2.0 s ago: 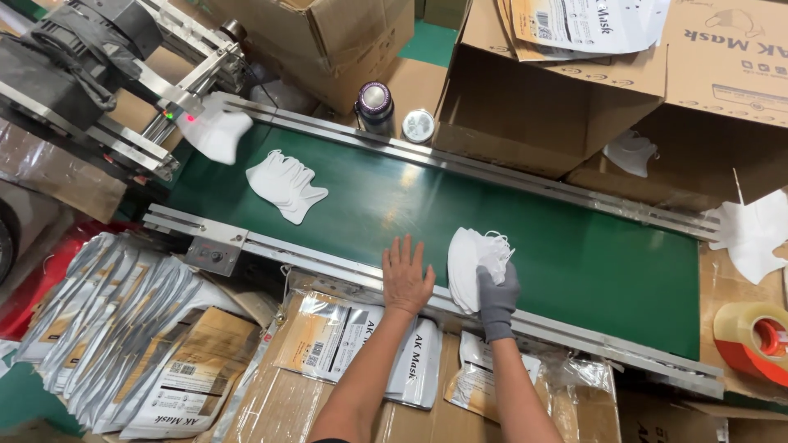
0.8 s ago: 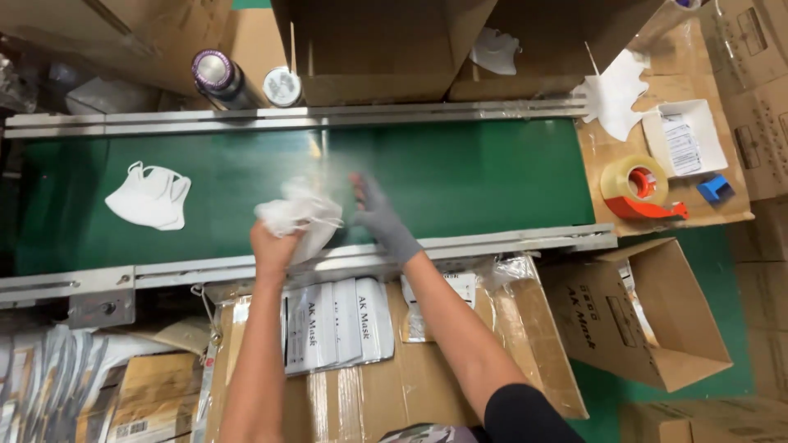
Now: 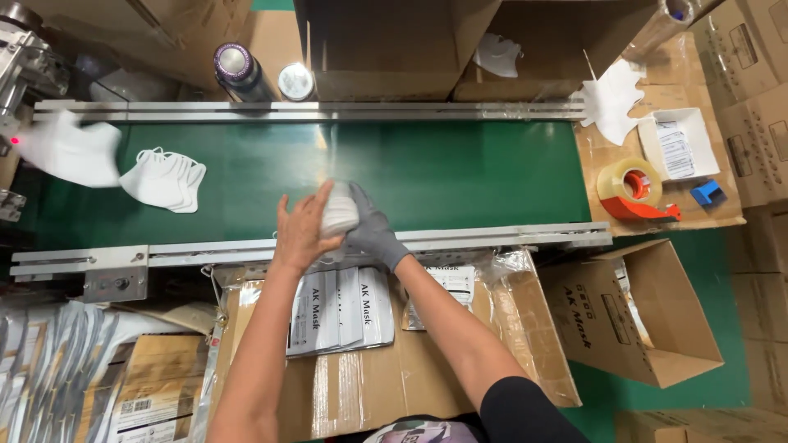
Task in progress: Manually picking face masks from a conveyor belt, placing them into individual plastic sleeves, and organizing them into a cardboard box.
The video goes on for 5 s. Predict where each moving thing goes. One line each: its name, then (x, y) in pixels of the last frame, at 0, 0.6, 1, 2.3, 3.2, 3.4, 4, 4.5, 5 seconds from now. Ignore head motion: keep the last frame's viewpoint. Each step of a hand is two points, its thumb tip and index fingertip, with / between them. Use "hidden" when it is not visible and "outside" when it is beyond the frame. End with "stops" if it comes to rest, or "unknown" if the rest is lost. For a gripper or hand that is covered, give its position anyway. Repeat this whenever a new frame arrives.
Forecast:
stack of white face masks: (337, 212) (323, 230) (353, 241) (355, 270) hidden hidden hidden hidden hidden
AK Mask plastic sleeve: (293, 314) (293, 314) (287, 320) (318, 284) (354, 321) (357, 332) (362, 326) (427, 318) (431, 323)
left hand: (340, 242)/(327, 183) (331, 245)/(310, 226) (327, 315)/(317, 313) (347, 294)/(344, 290) (354, 311)/(352, 302) (344, 297)/(342, 294) (333, 282)/(330, 289) (433, 351)/(435, 326) (304, 227)/(296, 224)
right hand: (342, 231)/(352, 183) (333, 236)/(325, 199) (357, 249)/(359, 226) (352, 296)/(368, 269) (378, 304)/(382, 301) (377, 320)/(384, 296) (412, 353)/(410, 349) (448, 274)/(450, 263) (379, 185)/(388, 191)

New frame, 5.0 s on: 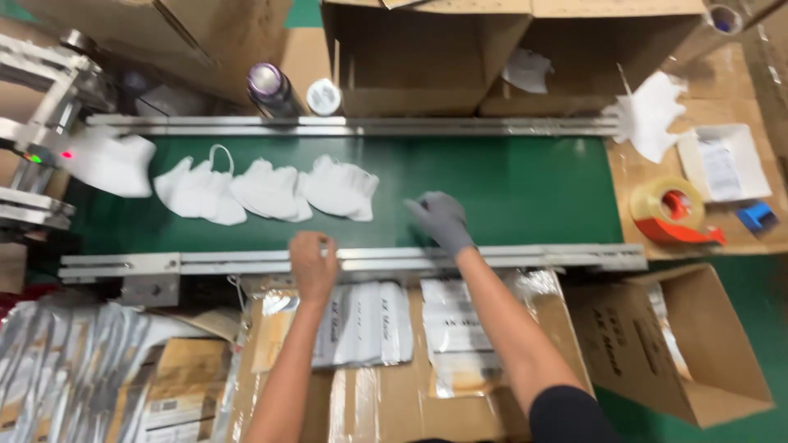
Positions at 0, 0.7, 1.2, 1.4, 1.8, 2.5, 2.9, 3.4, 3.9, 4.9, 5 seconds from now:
stack of white face masks: (337, 190) (359, 172) (341, 174) (400, 210) (418, 240) (423, 239) (423, 238) (420, 230) (321, 178) (342, 228) (344, 233)
left hand: (335, 246)/(328, 242) (372, 200)/(365, 195) (357, 215)/(357, 213) (364, 247)/(341, 224) (381, 254)/(354, 226) (384, 256)/(358, 229) (384, 256)/(358, 228) (372, 226)/(346, 200) (338, 206)/(330, 197) (348, 256)/(332, 213) (347, 250)/(334, 220)
right hand: (409, 206)/(418, 211) (370, 176)/(373, 169) (352, 180)/(351, 168) (406, 211)/(405, 199) (424, 242)/(426, 230) (429, 240)/(431, 227) (430, 239)/(433, 226) (426, 232)/(428, 222) (348, 194)/(353, 169) (349, 246)/(350, 204) (346, 248)/(347, 213)

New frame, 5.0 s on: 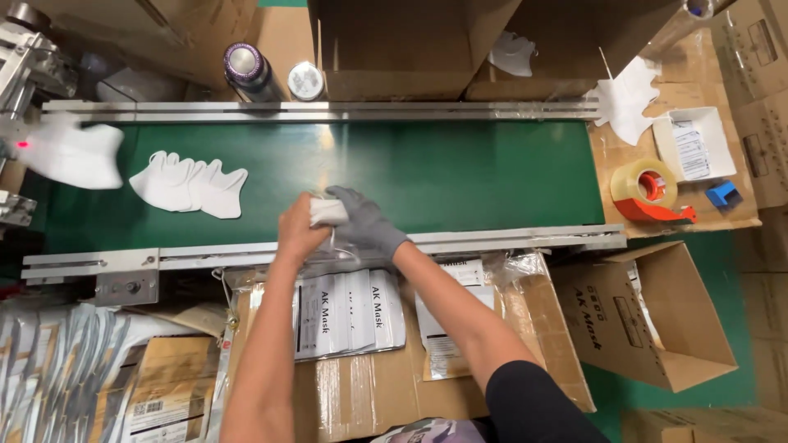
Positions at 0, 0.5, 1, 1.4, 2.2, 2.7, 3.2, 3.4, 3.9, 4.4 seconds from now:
stack of white face masks: (327, 212) (353, 232) (337, 299) (356, 287) hidden hidden hidden hidden hidden hidden
stack of white face masks: (190, 186) (190, 186) (190, 186) (190, 186) (190, 186) (190, 186) (190, 186) (190, 186) (190, 186) (298, 171)
AK Mask plastic sleeve: (299, 317) (299, 323) (296, 327) (329, 304) (382, 313) (387, 313) (373, 300) (474, 254) (451, 295) (451, 295)
left hand: (332, 229)/(317, 198) (322, 316)/(311, 318) (330, 322)/(322, 311) (355, 305)/(353, 304) (386, 326)/(370, 312) (369, 295)/(366, 296) (340, 277)/(342, 276) (421, 317)/(408, 294) (412, 326)/(408, 323) (288, 196)/(278, 193)
right hand: (331, 227)/(330, 191) (362, 238)/(363, 219) (348, 300)/(340, 297) (362, 307)/(376, 287) (393, 314)/(388, 302) (398, 309)/(392, 298) (435, 337)/(429, 311) (487, 283)/(493, 268) (453, 257)/(462, 243) (306, 162)/(328, 163)

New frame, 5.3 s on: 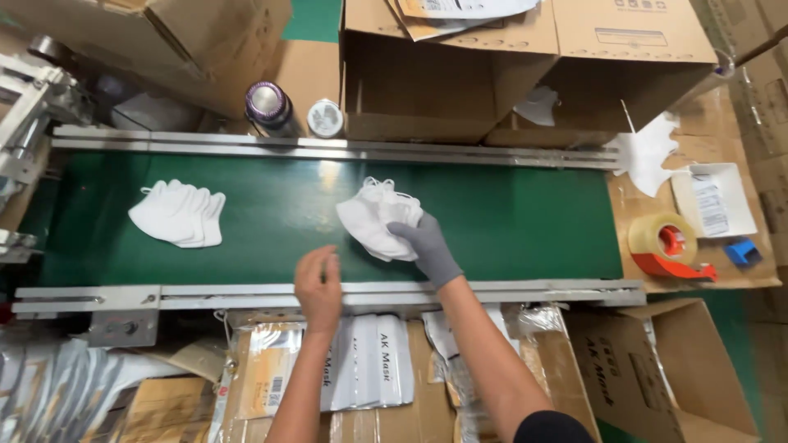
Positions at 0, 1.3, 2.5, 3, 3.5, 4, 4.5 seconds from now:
stack of white face masks: (379, 221) (423, 233) (418, 228) (421, 234) (327, 201) (308, 235) (334, 254)
left hand: (339, 256)/(337, 244) (365, 256)/(343, 238) (363, 264)/(347, 252) (364, 259)/(337, 239) (323, 220)/(300, 199) (321, 245)/(304, 234) (338, 282)/(323, 250)
right hand: (388, 226)/(387, 211) (422, 247)/(434, 232) (421, 247)/(432, 231) (421, 249)/(429, 232) (353, 207)/(360, 184) (349, 254)/(344, 216) (344, 272)/(339, 232)

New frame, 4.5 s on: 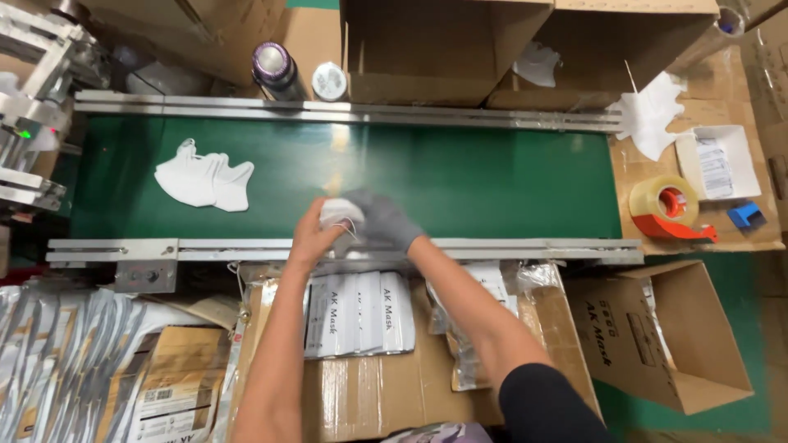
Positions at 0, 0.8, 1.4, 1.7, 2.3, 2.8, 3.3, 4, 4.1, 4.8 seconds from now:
stack of white face masks: (341, 217) (352, 298) (386, 294) hidden hidden hidden hidden hidden hidden hidden
AK Mask plastic sleeve: (305, 317) (309, 322) (358, 299) (384, 287) (384, 346) (392, 347) (491, 329) (475, 327) stops
left hand: (344, 233)/(330, 203) (342, 317)/(340, 315) (398, 324)/(395, 323) (384, 328)/(405, 307) (360, 311)/(356, 305) (382, 310)/(374, 315) (419, 303)/(421, 303) (408, 295)/(374, 246) (412, 305)/(378, 251) (411, 310)/(377, 247)
right hand: (350, 222)/(345, 183) (374, 297)/(365, 291) (391, 321)/(397, 307) (393, 314)/(390, 292) (404, 332)/(413, 307) (392, 341)/(394, 331) (526, 347)/(520, 320) (481, 281)/(488, 263) (476, 277)/(496, 261) (482, 289)/(507, 248)

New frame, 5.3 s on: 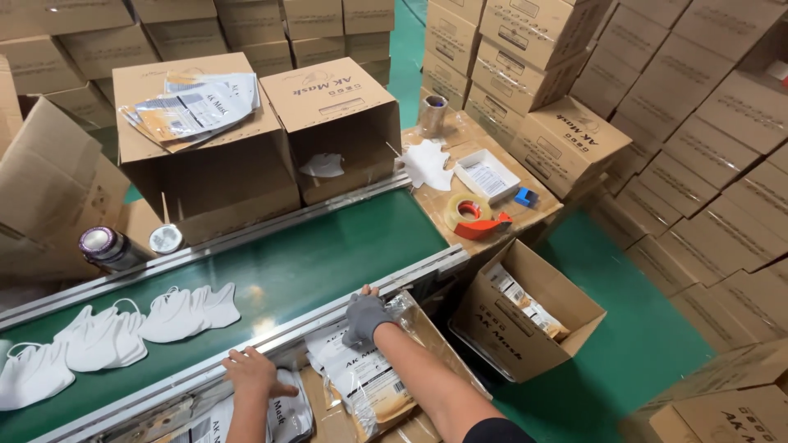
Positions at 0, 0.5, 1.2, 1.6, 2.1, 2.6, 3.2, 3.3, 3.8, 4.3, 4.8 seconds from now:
stack of white face masks: (190, 311) (190, 311) (190, 311) (238, 275) (231, 256) (199, 275) (228, 262) (205, 260) (184, 315) (169, 316) (195, 322)
left hand: (295, 397)/(247, 350) (292, 398)/(248, 355) (296, 388)/(246, 354) (268, 365)/(236, 347) (260, 297)/(256, 295) (229, 313)/(226, 312) (92, 359)/(70, 367) (136, 342)/(127, 346) (194, 330)/(172, 324) (218, 349)/(169, 317) (222, 353)/(193, 328)
right hand: (352, 340)/(359, 293) (352, 342)/(357, 290) (325, 291)/(346, 292) (256, 285)/(264, 278) (262, 276)/(264, 270) (231, 293)/(229, 288) (262, 275)/(263, 268) (236, 277)/(238, 269) (220, 319)/(207, 290) (216, 331)/(201, 308) (234, 335)/(221, 304)

